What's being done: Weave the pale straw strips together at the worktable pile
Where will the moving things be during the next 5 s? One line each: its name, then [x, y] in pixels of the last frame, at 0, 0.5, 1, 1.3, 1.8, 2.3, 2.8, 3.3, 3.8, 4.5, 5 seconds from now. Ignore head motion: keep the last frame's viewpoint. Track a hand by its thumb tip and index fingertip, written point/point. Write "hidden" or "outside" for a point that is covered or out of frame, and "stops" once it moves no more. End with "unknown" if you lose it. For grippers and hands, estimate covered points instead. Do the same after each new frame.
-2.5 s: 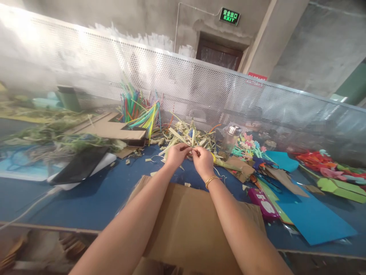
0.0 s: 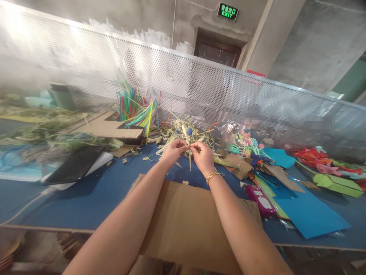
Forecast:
left hand: [192, 147]/[187, 146] [189, 147]/[186, 148] [189, 146]/[186, 146] [189, 146]/[186, 145] [191, 149]/[189, 147] [191, 150]/[190, 142] [193, 147]/[193, 142] [190, 146]/[190, 142] [184, 145]/[182, 144] [190, 149]/[189, 146] [188, 146]/[190, 142]
right hand: [191, 148]/[190, 149] [191, 148]/[189, 148] [189, 149]/[189, 147] [190, 147]/[190, 149] [191, 147]/[196, 142] [190, 149]/[191, 150] [191, 146]/[191, 146] [189, 146]/[189, 149] [192, 147]/[190, 146] [191, 147]/[193, 150] [194, 144]/[194, 148]

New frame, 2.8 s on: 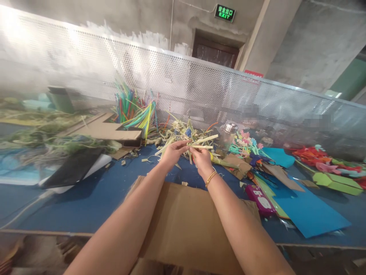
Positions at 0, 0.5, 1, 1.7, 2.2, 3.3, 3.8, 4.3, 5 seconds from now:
pale woven straw strips: [189, 145] [188, 146] [182, 145] [187, 148] [190, 146] [184, 147] [188, 146] stops
left hand: [192, 148]/[191, 143] [188, 147]/[189, 143] [183, 146]/[180, 145] [188, 150]/[188, 147] [187, 147]/[188, 142] [185, 147]/[182, 146] [190, 147]/[188, 146] [189, 147]/[188, 146] [186, 146]/[184, 144]

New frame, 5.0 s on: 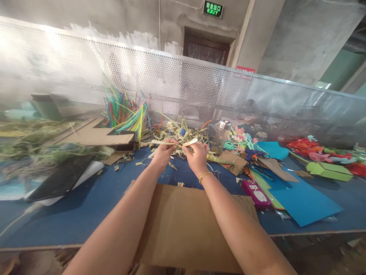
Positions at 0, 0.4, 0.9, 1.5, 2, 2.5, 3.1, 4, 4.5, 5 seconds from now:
right hand: [183, 147]/[184, 147] [185, 146]/[187, 148] [186, 145]/[188, 148] [180, 149]/[179, 151] [186, 145]/[186, 147] [187, 145]/[188, 146] [188, 144]/[188, 145] [187, 144]/[189, 143] [188, 146]/[194, 137] [189, 146]/[191, 139]

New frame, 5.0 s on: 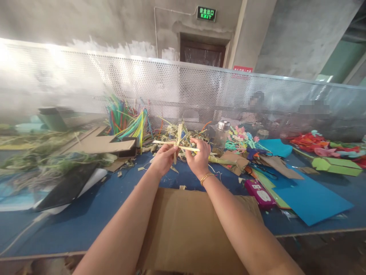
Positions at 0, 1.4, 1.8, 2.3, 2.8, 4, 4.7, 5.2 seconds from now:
pale woven straw strips: [178, 146] [178, 147] [178, 147] [179, 149] [179, 150] [184, 151] [186, 156] [186, 157]
left hand: [178, 148]/[176, 144] [181, 149]/[176, 147] [181, 149]/[176, 148] [181, 151]/[177, 149] [179, 148]/[177, 150] [184, 152]/[182, 152] [189, 156]/[187, 158] [190, 154]/[191, 157]
right hand: [188, 149]/[191, 141] [184, 145]/[181, 146] [183, 149]/[184, 155] [182, 151]/[183, 155] [181, 151]/[181, 154] [186, 149]/[187, 147] [194, 145]/[194, 150] [199, 140]/[198, 146]

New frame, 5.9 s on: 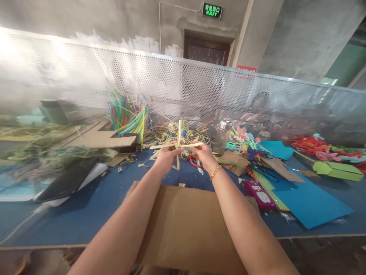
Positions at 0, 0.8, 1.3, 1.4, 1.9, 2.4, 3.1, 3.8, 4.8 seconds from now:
pale woven straw strips: [179, 147] [180, 142] [177, 145] [176, 145] [180, 144] [185, 152] [187, 154] [182, 150] [178, 146]
left hand: [186, 149]/[184, 144] [182, 144]/[178, 139] [178, 150]/[180, 153] [178, 150]/[181, 151] [182, 146]/[181, 148] [189, 152]/[187, 155] [192, 157]/[189, 158] [186, 152]/[183, 151] unknown
right hand: [191, 145]/[192, 143] [196, 140]/[201, 136] [171, 150]/[173, 142] [173, 149]/[172, 149] [185, 141]/[191, 135] [188, 148]/[191, 155] [192, 146]/[193, 151] [185, 153]/[188, 158] [173, 152]/[171, 154]

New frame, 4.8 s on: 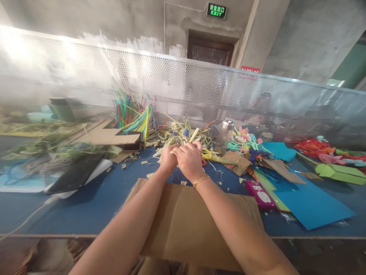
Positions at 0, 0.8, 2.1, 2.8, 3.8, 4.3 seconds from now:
pale woven straw strips: [180, 145] [177, 145] [186, 150] [185, 150] [182, 144] [185, 146]
right hand: [175, 151]/[174, 152] [178, 155]/[177, 163] [189, 154]/[186, 155] [188, 154]/[185, 155] [190, 149]/[186, 152] [191, 147]/[187, 153]

